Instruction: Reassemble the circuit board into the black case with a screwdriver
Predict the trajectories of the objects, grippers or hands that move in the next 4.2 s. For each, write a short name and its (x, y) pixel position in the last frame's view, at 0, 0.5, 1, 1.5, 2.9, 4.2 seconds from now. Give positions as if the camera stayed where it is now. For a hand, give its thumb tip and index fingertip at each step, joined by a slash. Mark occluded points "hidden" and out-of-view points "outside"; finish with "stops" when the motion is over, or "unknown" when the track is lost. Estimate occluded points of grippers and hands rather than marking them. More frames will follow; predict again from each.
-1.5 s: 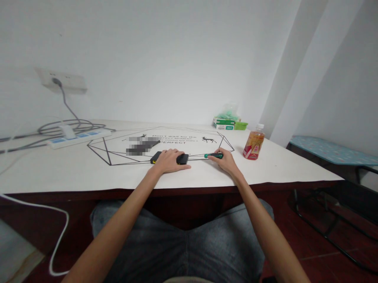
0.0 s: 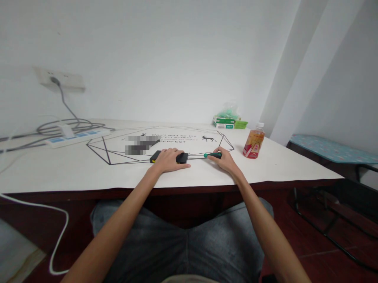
left hand: (190, 166)/(184, 154) (190, 166)/(184, 154) (190, 166)/(184, 154) (190, 166)/(184, 154) (185, 151)/(184, 150) (180, 146)/(180, 154)

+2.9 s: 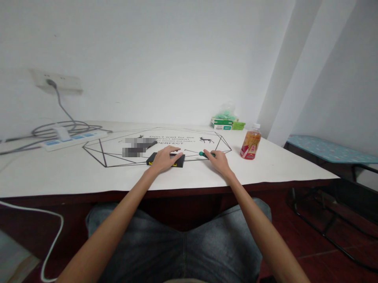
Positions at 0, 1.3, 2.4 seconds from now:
left hand: (182, 153)/(182, 151) (177, 148)/(177, 155) (177, 153)/(174, 160)

